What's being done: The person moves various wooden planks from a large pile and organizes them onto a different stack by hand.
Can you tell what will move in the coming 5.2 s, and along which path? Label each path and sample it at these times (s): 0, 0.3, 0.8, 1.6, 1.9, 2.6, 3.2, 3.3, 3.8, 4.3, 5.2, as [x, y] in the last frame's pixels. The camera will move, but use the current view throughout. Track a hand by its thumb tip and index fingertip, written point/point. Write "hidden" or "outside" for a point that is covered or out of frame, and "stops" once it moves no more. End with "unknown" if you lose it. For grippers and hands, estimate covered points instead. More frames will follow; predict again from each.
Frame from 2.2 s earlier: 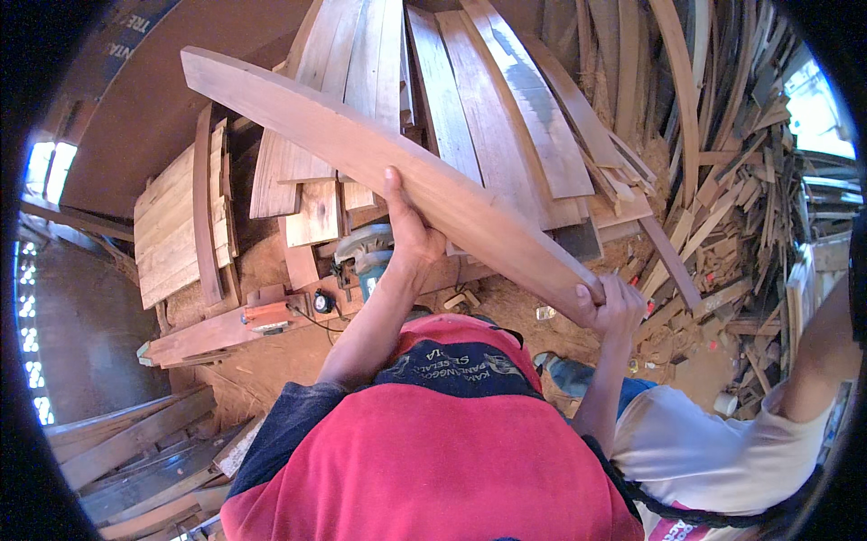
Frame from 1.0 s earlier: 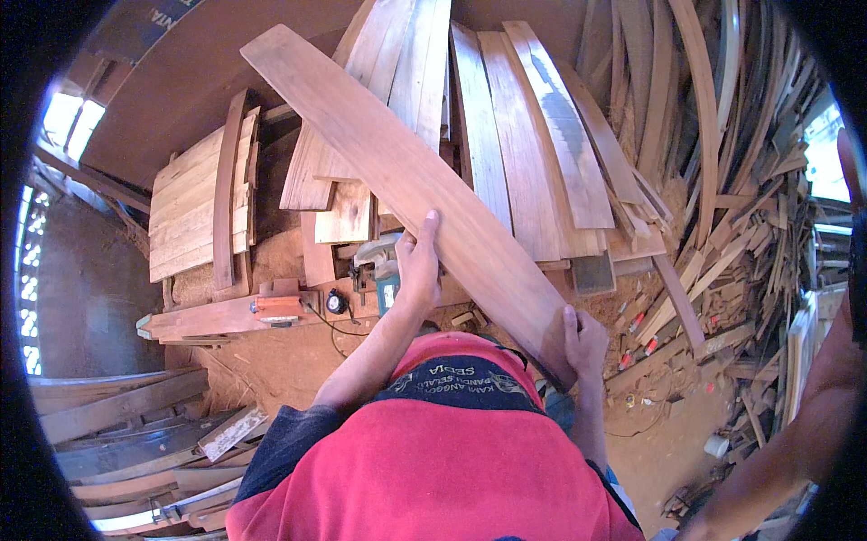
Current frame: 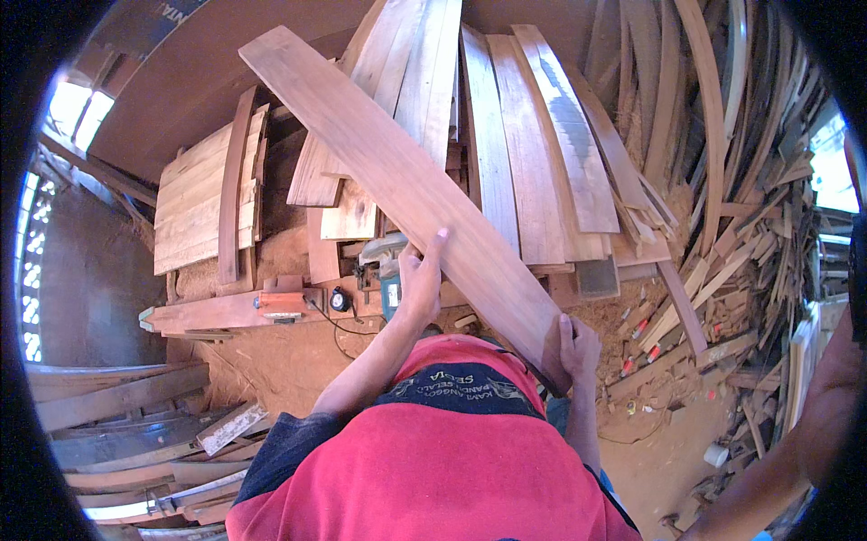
long reddish-brown wooden plank: [409, 189] [401, 194] [389, 201] [380, 212] [378, 216] [362, 211] [306, 209] [295, 198] [312, 181] [405, 169] [499, 262]
left hand: [442, 231]/[443, 229] [441, 241]/[442, 236] [431, 247]/[434, 241] [418, 248]/[422, 243] [416, 251]/[418, 246] [349, 240]/[376, 219] [299, 229]/[325, 209] [292, 221]/[317, 207] [305, 192]/[302, 193] [367, 221]/[358, 218] [364, 400]/[373, 357]
right hand: [564, 317]/[565, 325] [561, 318]/[563, 327] [564, 315]/[568, 320] [559, 303]/[564, 309] [556, 303]/[562, 309] [545, 299]/[555, 299] [476, 293]/[480, 278] [462, 281]/[462, 264] [393, 199]/[385, 180] [439, 174]/[413, 176] [533, 229]/[500, 232]

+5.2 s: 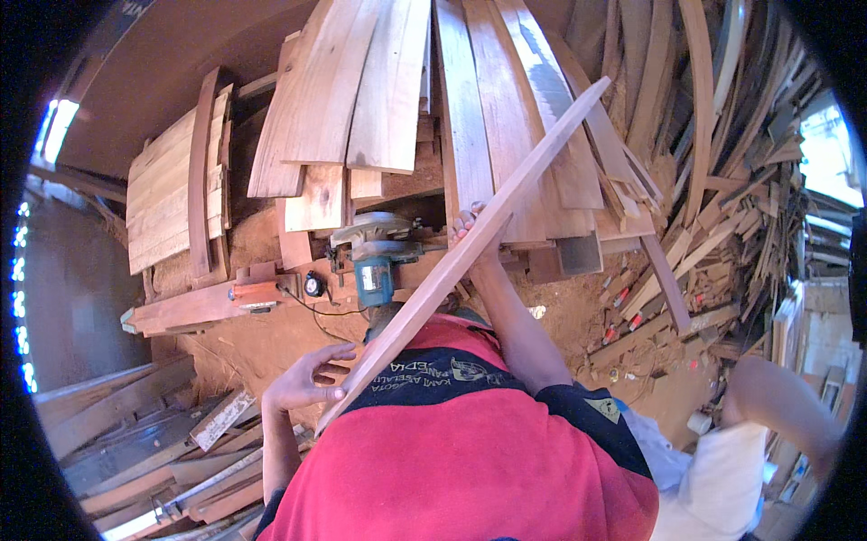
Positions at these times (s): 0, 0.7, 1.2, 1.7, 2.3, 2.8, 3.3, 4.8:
long reddish-brown wooden plank: [477, 241] [416, 191] [319, 172] [279, 185] [207, 209] [199, 254] [194, 232] [193, 183]
left hand: [344, 397]/[350, 349] [217, 420]/[258, 378] [246, 392]/[266, 372] [271, 367]/[283, 372] [259, 335]/[284, 342] [223, 349]/[239, 361] [209, 319]/[218, 323] [220, 257]/[223, 254]
right hand: [512, 205]/[478, 209] [479, 153]/[441, 144] [314, 167]/[327, 157] [243, 199]/[259, 189] [295, 268]/[297, 263] [382, 295]/[385, 294] [385, 291]/[390, 291] [427, 296]/[436, 292]

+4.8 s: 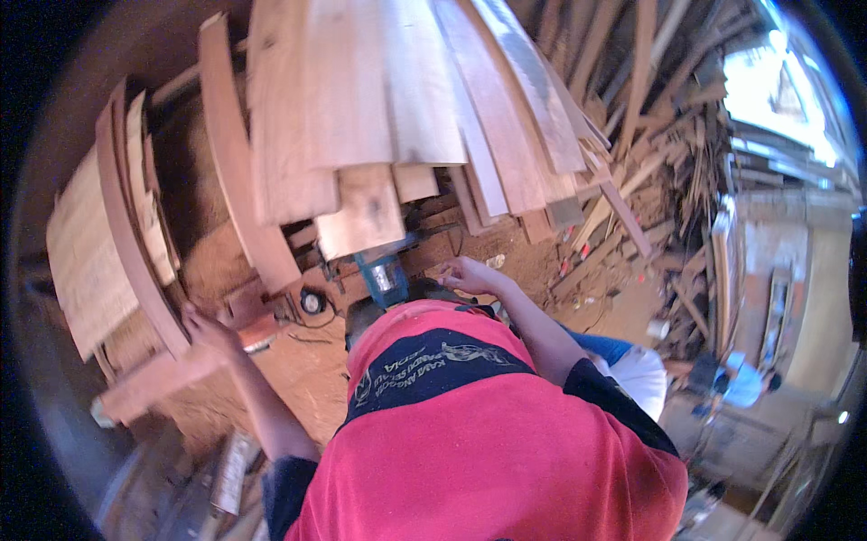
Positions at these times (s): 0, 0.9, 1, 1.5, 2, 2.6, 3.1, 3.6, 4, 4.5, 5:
pale wooden plank with a grey stain on one side: [528, 74] [528, 74] [528, 74] [536, 79] [516, 79] [538, 162] [524, 176] [529, 172] [513, 160] [506, 125] [502, 96]
left hand: [192, 312]/[191, 307] [389, 298]/[383, 288] [391, 298]/[385, 288] [397, 307]/[388, 297] [413, 312]/[402, 303] [534, 169]/[509, 168] [515, 178]/[506, 173] [509, 204]/[491, 183] [480, 230]/[471, 214] [399, 127]/[373, 99] [349, 119]/[306, 90]
right hand: [442, 279]/[445, 272] [504, 215]/[515, 182] [505, 212]/[515, 182] [557, 152]/[572, 152] [528, 164]/[539, 154] [552, 295]/[564, 285] [574, 294]/[576, 284] [563, 280]/[559, 272] [561, 268]/[554, 265] [563, 238]/[558, 240] [537, 175]/[551, 162]

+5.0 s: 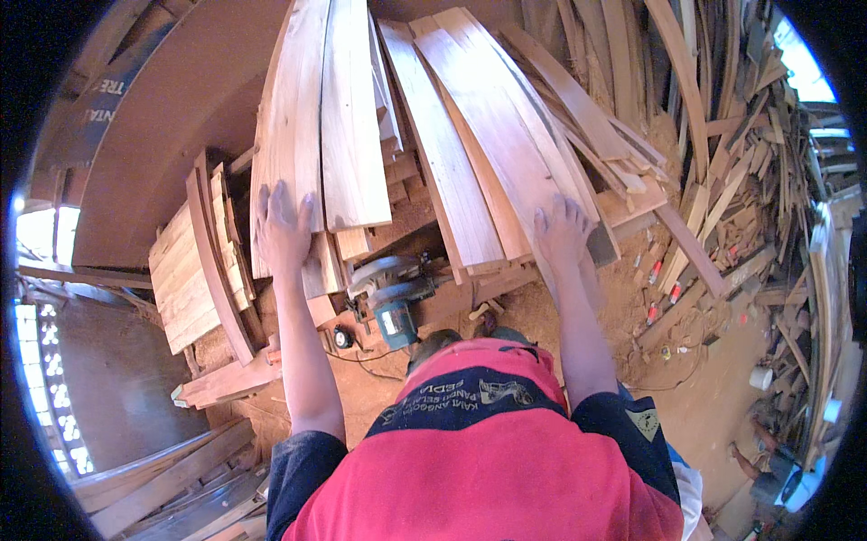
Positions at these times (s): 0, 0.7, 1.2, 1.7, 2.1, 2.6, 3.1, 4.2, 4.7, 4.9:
left hand: [307, 200]/[277, 183] [309, 202]/[257, 190] stops

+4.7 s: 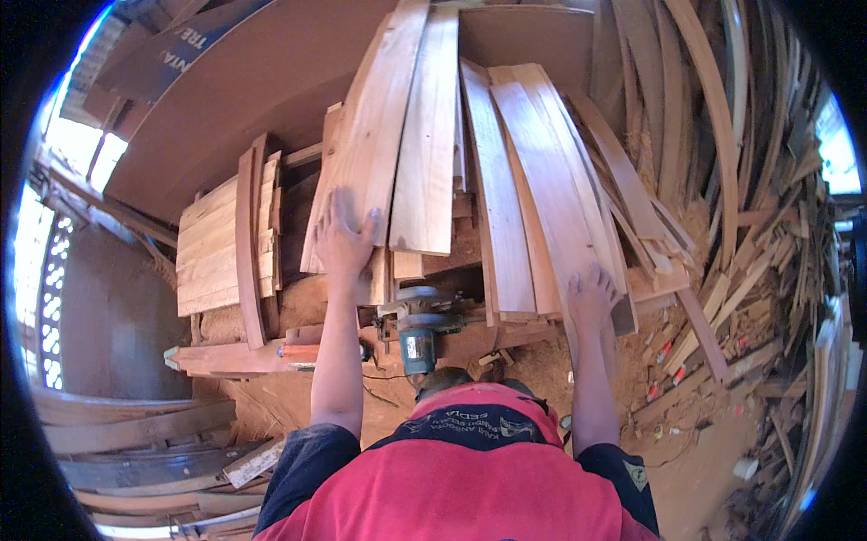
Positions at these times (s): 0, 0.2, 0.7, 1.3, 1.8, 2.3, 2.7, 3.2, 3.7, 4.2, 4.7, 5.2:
pale wooden plank with a grey stain on one side: [555, 203] [555, 203] [555, 203] [555, 203] [564, 230] [570, 244] [572, 276] [513, 202] [223, 279] [227, 313] [241, 276] [248, 259]
left hand: [374, 213]/[336, 189] [372, 212]/[334, 188] [372, 211]/[334, 185] [371, 211]/[334, 185] [371, 210]/[333, 186] [476, 285]/[480, 277] [569, 284]/[562, 281] [503, 272]/[501, 244] [199, 271]/[214, 266] [222, 334]/[237, 338] [231, 307]/[245, 311] [236, 271]/[242, 278]
right hand: [579, 279]/[599, 266] [577, 279]/[597, 266] [576, 278]/[597, 265] [576, 277]/[595, 265] [608, 311]/[628, 307] [603, 350]/[604, 372] [604, 409]/[610, 433] [583, 377]/[595, 370] [326, 361]/[344, 336] [344, 363]/[354, 351] [364, 361]/[377, 356] [404, 394]/[416, 389]

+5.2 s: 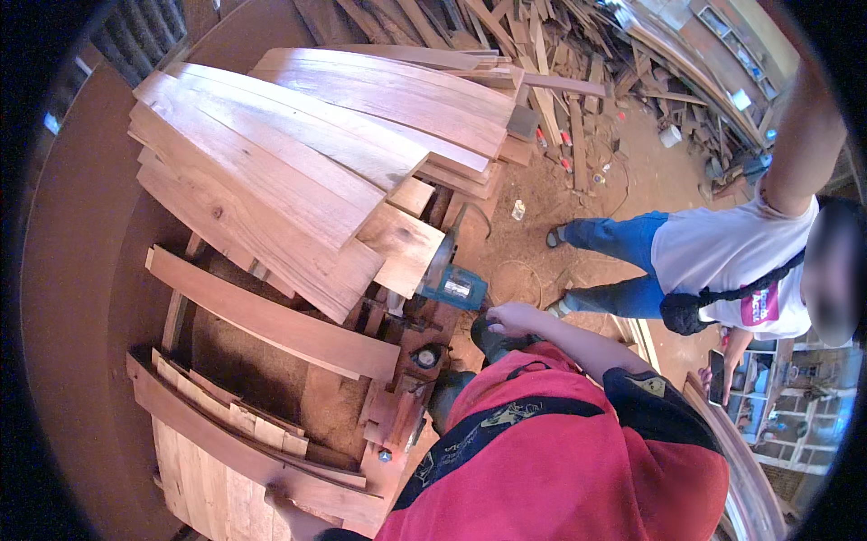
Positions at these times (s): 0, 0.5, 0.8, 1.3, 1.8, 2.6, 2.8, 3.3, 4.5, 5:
pale wooden plank with a grey stain on one side: [251, 457] [229, 430] stops
left hand: [259, 479]/[269, 477] [223, 349]/[211, 337] [287, 140]/[250, 139] [311, 146]/[261, 137] [311, 148]/[258, 135] [306, 156]/[244, 142] stops
right hand: [489, 331]/[486, 319] [525, 288]/[523, 280] [533, 266]/[532, 259] [523, 216]/[521, 212] [459, 138]/[457, 125] [451, 140]/[449, 122] stops

